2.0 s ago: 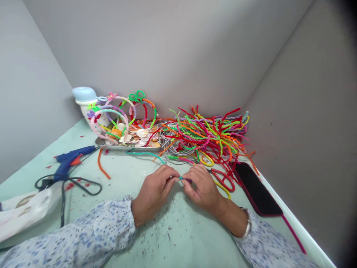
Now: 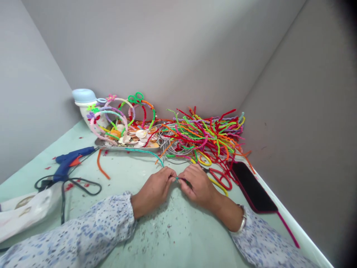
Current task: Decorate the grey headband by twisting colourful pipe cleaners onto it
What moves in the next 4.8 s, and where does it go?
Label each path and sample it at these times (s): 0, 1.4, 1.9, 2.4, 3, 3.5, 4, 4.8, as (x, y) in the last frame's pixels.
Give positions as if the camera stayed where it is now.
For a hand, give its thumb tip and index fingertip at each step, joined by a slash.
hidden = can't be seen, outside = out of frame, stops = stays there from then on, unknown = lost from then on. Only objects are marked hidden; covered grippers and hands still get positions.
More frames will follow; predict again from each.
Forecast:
teal pipe cleaner: (156, 155) (166, 152) (156, 159) (149, 161) (146, 172) (146, 174) stops
partly decorated grey headband: (180, 157) (186, 166) (184, 159) (182, 154) (182, 154) (180, 149) stops
left hand: (174, 177)/(176, 181) (171, 176)/(178, 161) (174, 176)/(177, 162) (177, 176)/(177, 177) (177, 179)/(176, 183) (175, 179)/(174, 185) (175, 177)/(174, 183) (176, 181)/(177, 182)
right hand: (181, 181)/(180, 183) (195, 176)/(192, 178) (196, 171)/(193, 171) (184, 180)/(181, 180) (183, 181)/(182, 185) (182, 182)/(183, 187) (182, 181)/(180, 184) (183, 179)/(182, 183)

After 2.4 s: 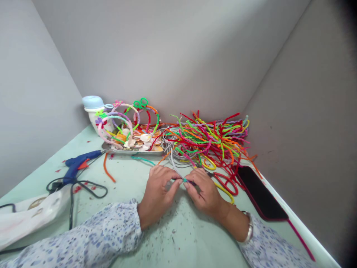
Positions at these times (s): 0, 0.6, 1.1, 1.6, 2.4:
teal pipe cleaner: (154, 165) (151, 176) (150, 178) stops
partly decorated grey headband: (186, 159) (186, 158) (184, 153) stops
left hand: (181, 180)/(182, 181) (181, 183)/(180, 188) (180, 183)/(179, 189) (179, 182)/(178, 188) (180, 186)/(181, 187)
right hand: (188, 184)/(185, 184) (188, 185)/(186, 189) (187, 186)/(187, 192) (186, 186)/(185, 189) (188, 183)/(186, 188)

